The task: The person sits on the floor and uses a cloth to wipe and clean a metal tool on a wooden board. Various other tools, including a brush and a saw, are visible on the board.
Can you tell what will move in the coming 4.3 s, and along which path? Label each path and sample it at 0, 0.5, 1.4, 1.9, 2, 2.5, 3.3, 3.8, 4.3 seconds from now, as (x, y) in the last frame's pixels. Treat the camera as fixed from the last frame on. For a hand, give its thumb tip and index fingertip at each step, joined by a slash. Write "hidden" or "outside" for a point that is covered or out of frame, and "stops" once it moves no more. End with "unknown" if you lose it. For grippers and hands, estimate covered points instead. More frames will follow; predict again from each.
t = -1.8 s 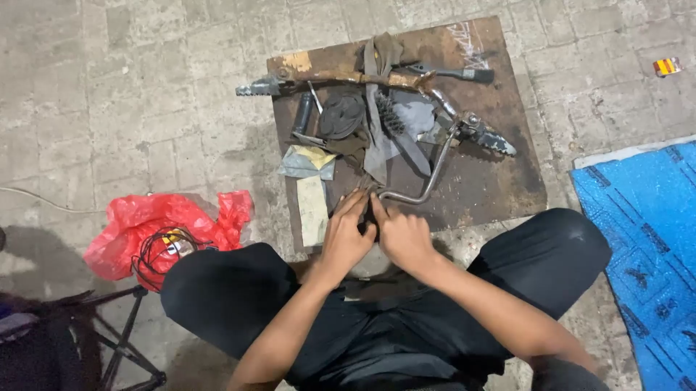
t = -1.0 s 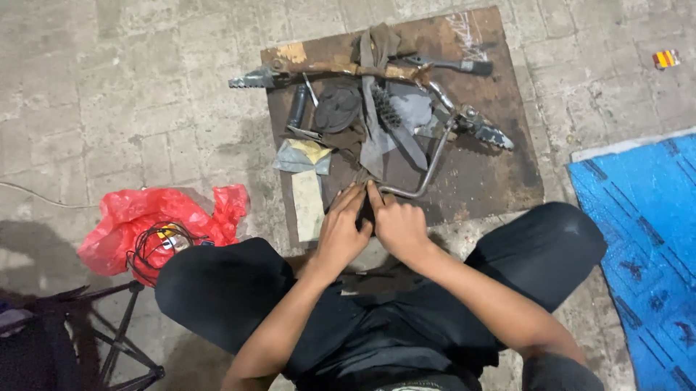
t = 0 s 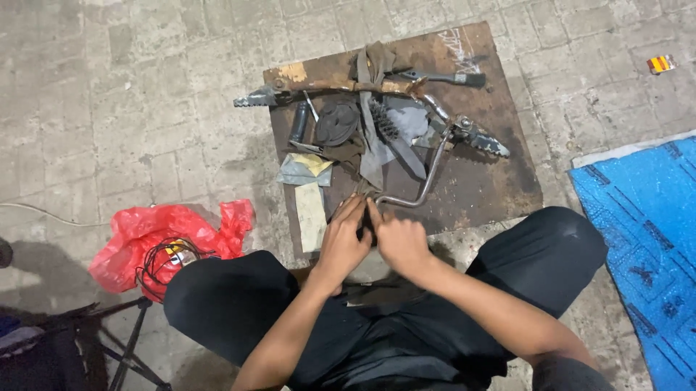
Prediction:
right hand: (387, 230)/(372, 200) (390, 220)/(376, 193) (388, 234)/(373, 205) (391, 215)/(383, 188) (388, 219)/(382, 190) (383, 228)/(375, 201) (394, 220)/(389, 196) (390, 220)/(384, 196) (388, 226)/(381, 197)

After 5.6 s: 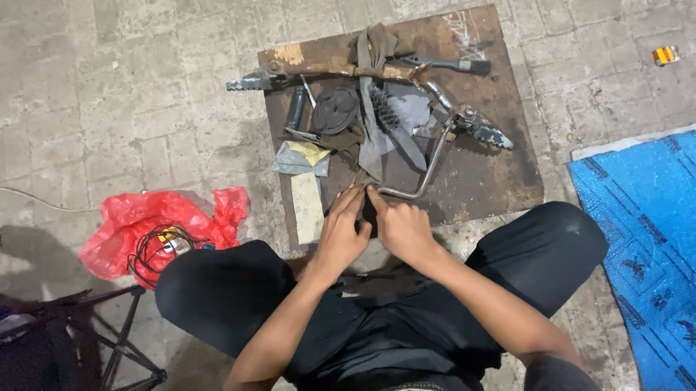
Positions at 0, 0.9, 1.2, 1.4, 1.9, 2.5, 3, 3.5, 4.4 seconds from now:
left hand: (367, 221)/(363, 190) (380, 230)/(374, 203) (389, 240)/(385, 209) (389, 241)/(387, 206) (375, 215)/(380, 207) (363, 213)/(359, 206) (358, 208)/(357, 195) (340, 200)/(338, 191) (360, 210)/(365, 190)
right hand: (383, 217)/(373, 190) (403, 213)/(389, 198) (401, 207)/(388, 193) (403, 203)/(390, 191) (406, 203)/(392, 189) (405, 208)/(393, 193) (407, 206)/(391, 191) (400, 202)/(386, 192) (389, 206)/(382, 189)

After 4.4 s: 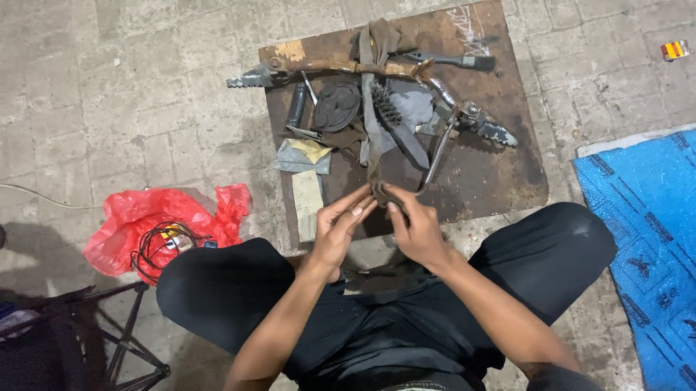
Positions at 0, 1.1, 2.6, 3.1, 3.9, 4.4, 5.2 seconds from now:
left hand: (362, 207)/(367, 186) (329, 191)/(333, 176) (367, 201)/(359, 184) (371, 210)/(369, 195) (371, 212)/(371, 201) (374, 216)/(370, 201) (376, 219)/(371, 201)
right hand: (392, 203)/(384, 186) (412, 189)/(397, 180) (390, 201)/(384, 189) (400, 198)/(392, 188) (384, 208)/(372, 192) (392, 199)/(380, 185) (395, 196)/(384, 187)

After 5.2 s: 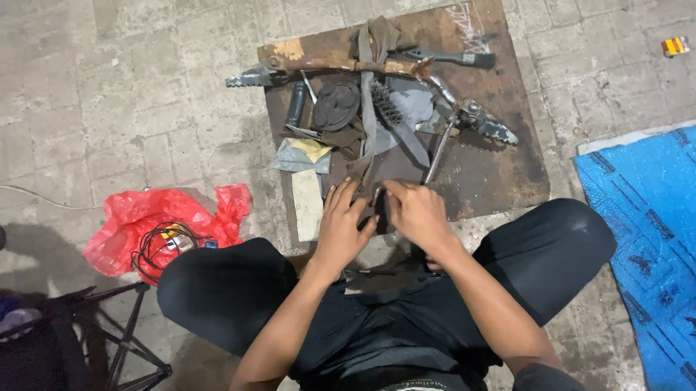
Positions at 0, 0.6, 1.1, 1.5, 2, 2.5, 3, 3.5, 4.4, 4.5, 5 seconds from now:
right hand: (395, 195)/(384, 186) (421, 199)/(414, 195) (395, 192)/(388, 187) (419, 195)/(413, 195) (404, 193)/(394, 191) (387, 197)/(379, 185) (395, 196)/(380, 185) (383, 208)/(370, 200) (386, 200)/(373, 192) (390, 197)/(375, 188) (383, 209)/(381, 207)

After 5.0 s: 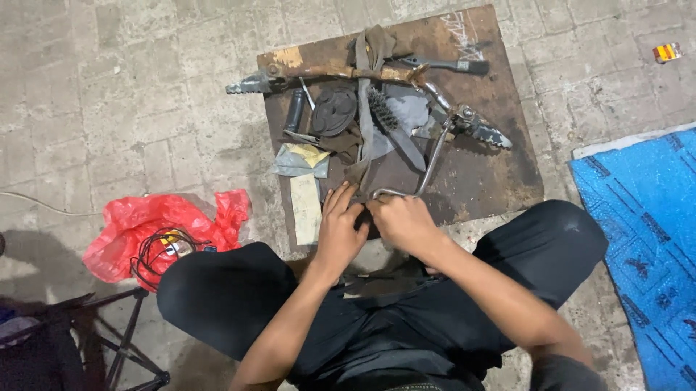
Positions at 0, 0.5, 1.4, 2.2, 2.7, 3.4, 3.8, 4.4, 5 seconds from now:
right hand: (379, 213)/(378, 211) (381, 204)/(386, 210) (379, 207)/(384, 213) (380, 207)/(384, 215) (382, 205)/(387, 209) (392, 196)/(392, 199) (413, 194)/(416, 201) (399, 193)/(404, 202) (384, 195)/(379, 189)

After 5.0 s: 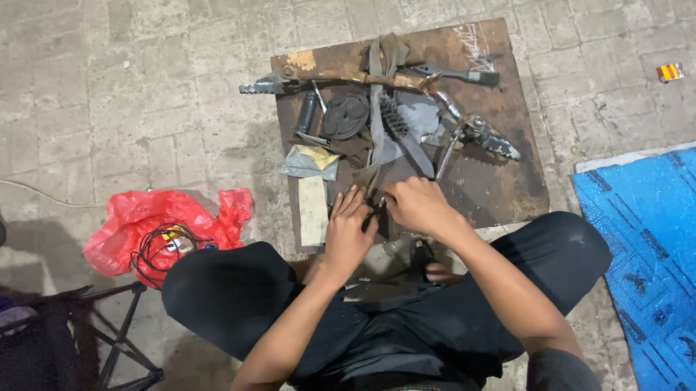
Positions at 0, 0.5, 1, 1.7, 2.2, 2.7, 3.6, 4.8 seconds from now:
left hand: (375, 218)/(372, 212) (374, 218)/(372, 210) (373, 221)/(372, 211) (371, 221)/(370, 211) (369, 222)/(369, 210) (370, 222)/(368, 211) (372, 221)/(367, 195) (372, 223)/(369, 194)
right hand: (393, 199)/(387, 193) (388, 197)/(387, 198) (391, 199)/(396, 205) (387, 200)/(395, 211) (385, 211)/(392, 220) (382, 214)/(392, 221) (392, 208)/(392, 211) (386, 215)/(389, 219)

